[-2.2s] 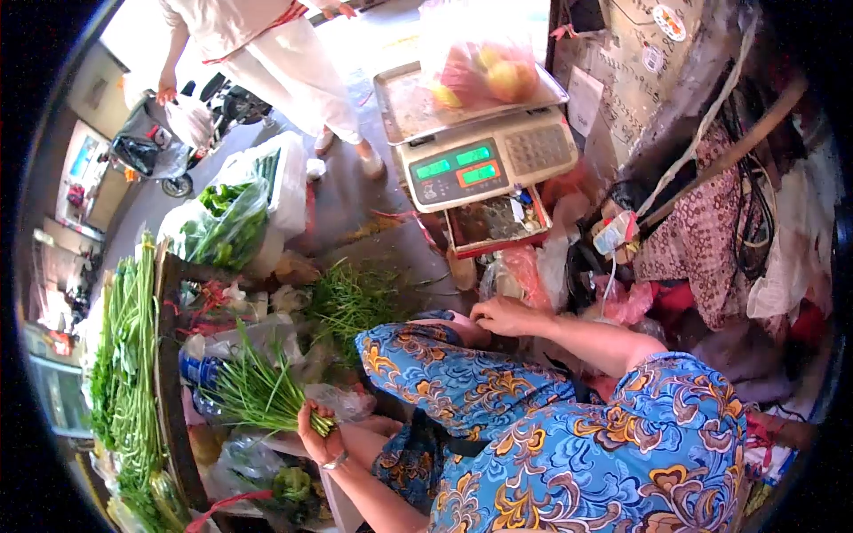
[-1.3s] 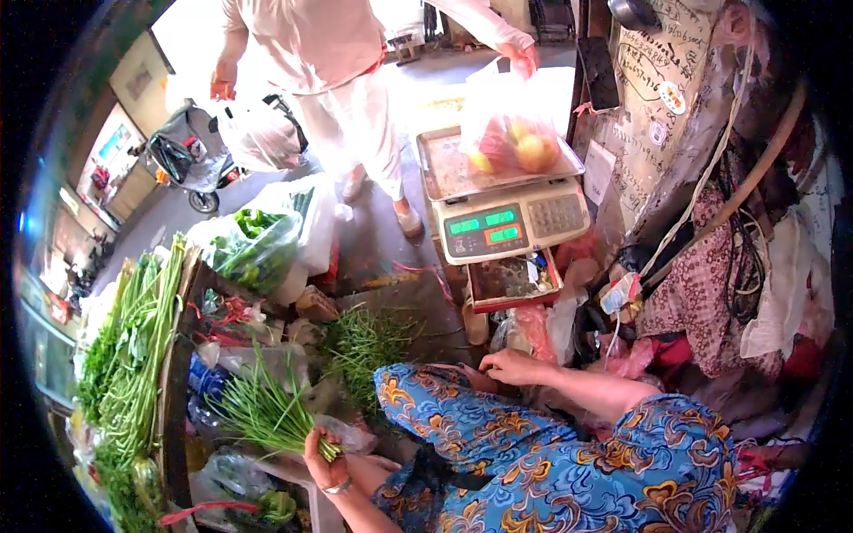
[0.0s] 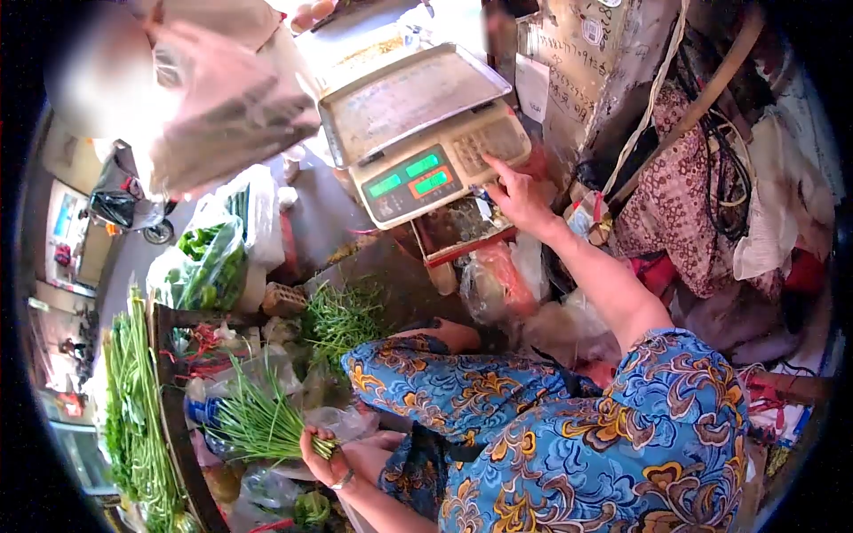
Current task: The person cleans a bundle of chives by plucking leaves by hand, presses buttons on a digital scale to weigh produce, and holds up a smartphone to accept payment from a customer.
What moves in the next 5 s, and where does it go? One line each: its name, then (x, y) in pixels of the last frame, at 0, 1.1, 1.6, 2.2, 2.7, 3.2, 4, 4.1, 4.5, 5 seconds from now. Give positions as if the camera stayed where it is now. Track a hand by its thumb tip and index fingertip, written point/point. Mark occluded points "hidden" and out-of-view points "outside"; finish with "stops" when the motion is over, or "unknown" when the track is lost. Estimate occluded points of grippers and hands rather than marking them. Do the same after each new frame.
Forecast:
bundle of green chives: (269, 426) (271, 424) (272, 423) (272, 423) (271, 423) (224, 394) (228, 372) (230, 370) (238, 370) (250, 369)
left hand: (303, 431)/(310, 431) (304, 429)/(309, 430) (305, 428)/(310, 430) (304, 430)/(308, 429) (303, 430)/(308, 430) (270, 409)/(268, 401) (269, 384)/(262, 378) (272, 384)/(265, 378) (284, 388)/(277, 382) (289, 384)/(280, 379)
right hand: (489, 187)/(489, 157) (493, 183)/(492, 155) (494, 190)/(485, 162) (459, 265)/(449, 254) (453, 311)/(446, 305) (334, 308)/(324, 303) (222, 364)/(206, 364) (224, 363)/(209, 364) (234, 365)/(234, 363) (246, 355)/(245, 351)

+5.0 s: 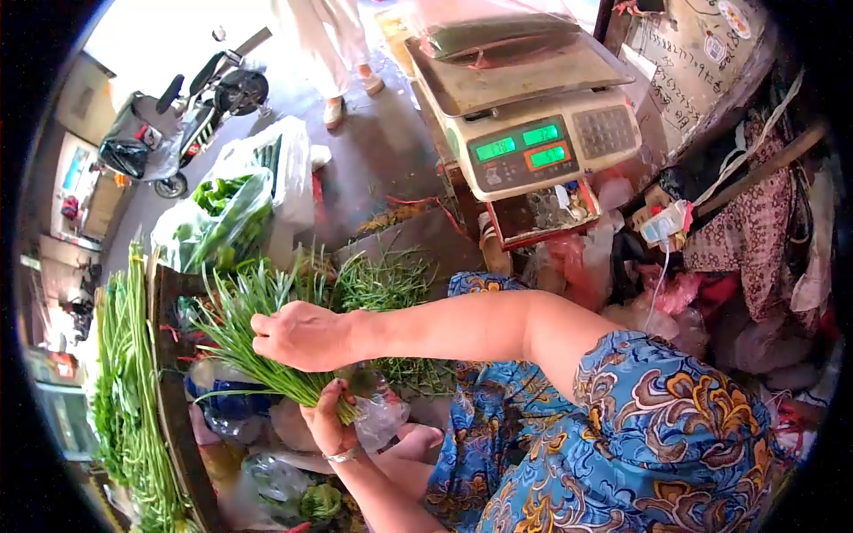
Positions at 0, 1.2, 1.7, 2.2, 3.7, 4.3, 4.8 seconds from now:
bundle of green chives: (283, 362) (261, 366) (253, 377) (256, 370) (288, 354) (257, 374) (258, 373)
left hand: (335, 384)/(322, 376) (322, 393)/(307, 383) (305, 415)/(290, 407) (311, 414)/(297, 406) (328, 404)/(309, 391) (305, 403)/(297, 396) (306, 406)/(301, 395)
right hand: (284, 350)/(285, 345) (290, 369)/(289, 359) (291, 317)/(287, 317) (281, 299)/(288, 293) (275, 288)/(276, 286) (334, 325)/(318, 321) (309, 312)/(303, 309)

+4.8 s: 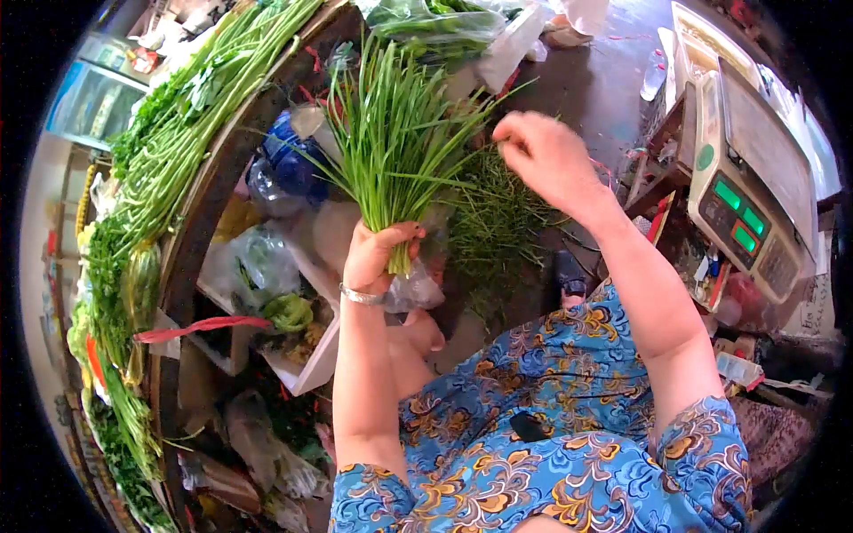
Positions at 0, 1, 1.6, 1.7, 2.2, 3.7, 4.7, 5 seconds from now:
bundle of green chives: (392, 157) (420, 162) (417, 165) (417, 166) (433, 169) (442, 173) (393, 158) (397, 160)
left hand: (411, 226)/(413, 212) (442, 231)/(439, 218) (435, 234)/(433, 221) (430, 240)/(430, 226) (442, 252)/(446, 234) (451, 258)/(455, 239) (409, 237)/(408, 211) (413, 244)/(413, 218)
right hand: (511, 151)/(505, 143) (473, 145)/(471, 149) (478, 160)/(484, 159) (510, 118)/(514, 117) (513, 129)/(512, 121) (503, 146)/(502, 136) (516, 182)/(509, 171) (509, 194)/(517, 180)

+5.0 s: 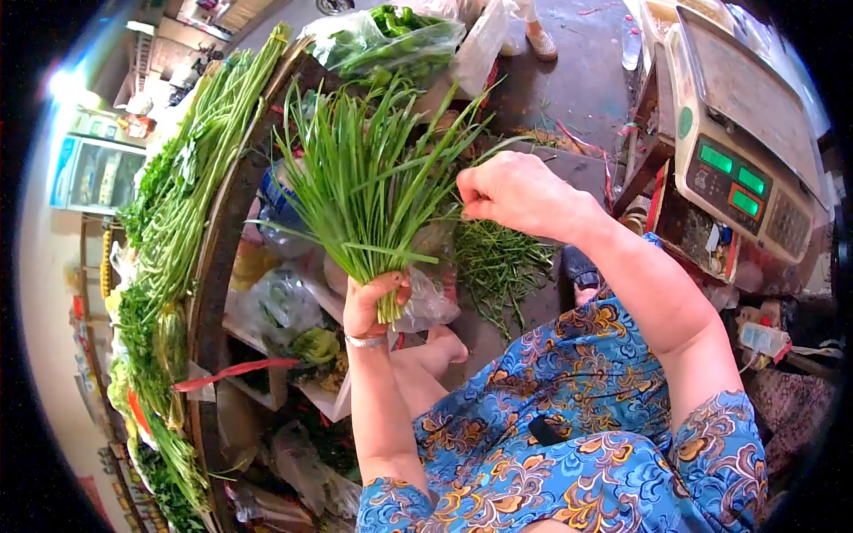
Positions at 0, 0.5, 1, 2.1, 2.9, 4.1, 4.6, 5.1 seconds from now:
bundle of green chives: (367, 203) (388, 210) (415, 216) (405, 224) (419, 228) (412, 230) (425, 229) (426, 232)
left hand: (395, 277)/(393, 252) (408, 294)/(403, 262) (419, 308)/(418, 273) (396, 316)/(398, 287) (424, 328)/(435, 282) (419, 323)/(425, 264) (469, 330)/(459, 257) (430, 332)/(450, 270)
right hand: (472, 215)/(479, 199) (479, 130)/(479, 105) (489, 135)/(477, 122) (505, 117)/(501, 116) (493, 113)/(489, 108) (481, 125)/(470, 137) (487, 96)/(469, 106) (500, 76)/(495, 91)

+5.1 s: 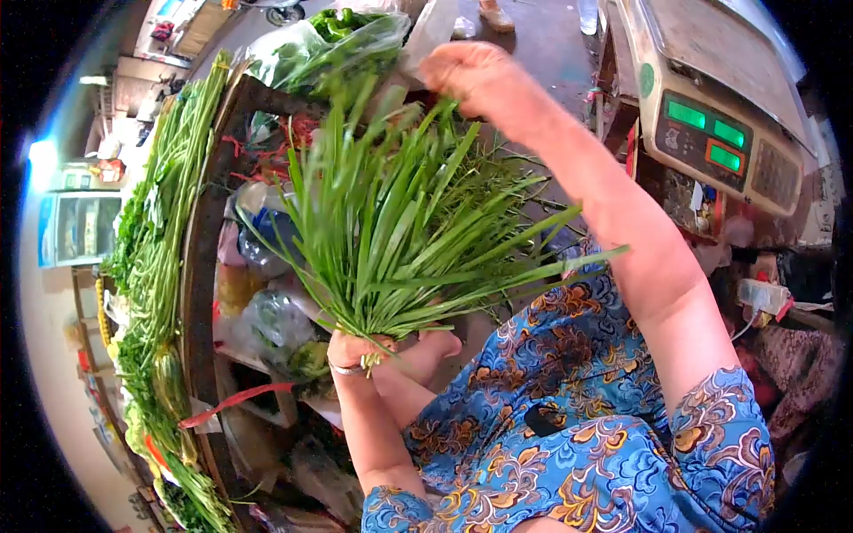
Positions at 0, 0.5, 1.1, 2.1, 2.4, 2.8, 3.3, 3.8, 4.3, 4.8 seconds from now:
bundle of green chives: (376, 243) (369, 244) (365, 245) (310, 214) (322, 204) (329, 200) (385, 181) (406, 144) (369, 169) (315, 202)
left hand: (393, 344)/(410, 276) (399, 340)/(412, 281) (400, 339)/(408, 293) (332, 275)/(314, 263) (342, 273)/(325, 260) (342, 267)/(327, 261) (372, 250)/(367, 238) (426, 248)/(377, 210) (447, 269)/(420, 224) (372, 267)/(364, 257)
right hand: (424, 66)/(424, 83) (396, 149)/(387, 152) (408, 155)/(403, 150) (398, 265)/(377, 231) (418, 241)/(406, 234) (414, 315)/(382, 258) (367, 193)/(363, 191) (382, 184)/(378, 160) (360, 244)/(352, 223) (400, 227)/(386, 203)

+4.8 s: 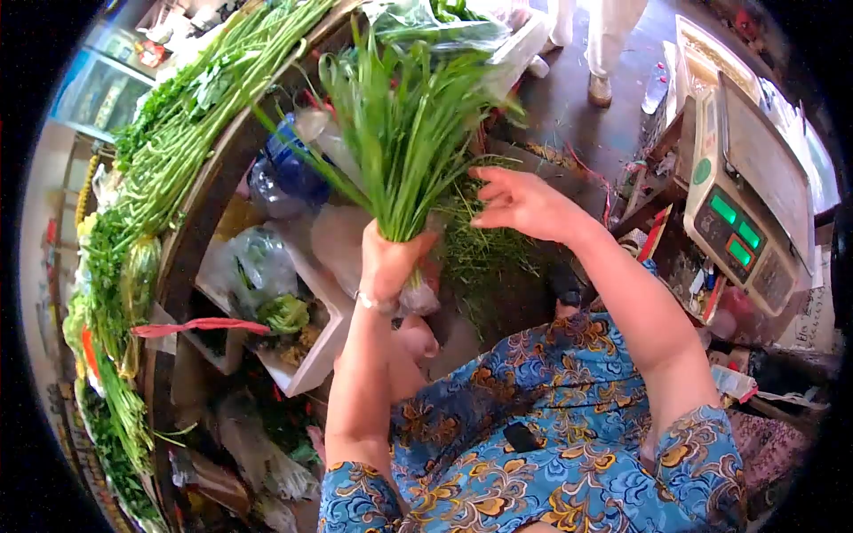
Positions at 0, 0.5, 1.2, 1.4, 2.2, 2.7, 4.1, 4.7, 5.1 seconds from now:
bundle of green chives: (404, 149) (427, 172) (422, 191) (426, 200) (425, 214) (426, 216) (447, 219) stops
left hand: (433, 235)/(427, 222) (436, 254)/(429, 240) (451, 271)/(444, 248) (459, 277)/(450, 250) (455, 285)/(447, 256) (455, 285)/(450, 262) (465, 289)/(462, 270) stops
right hand: (482, 206)/(471, 181) (519, 146)/(516, 132) (467, 223)/(469, 218) (460, 207)/(454, 198) (458, 200)/(457, 187) (456, 217)/(459, 208) (471, 165)/(477, 160) (474, 187)/(479, 187) (489, 151)/(491, 151)

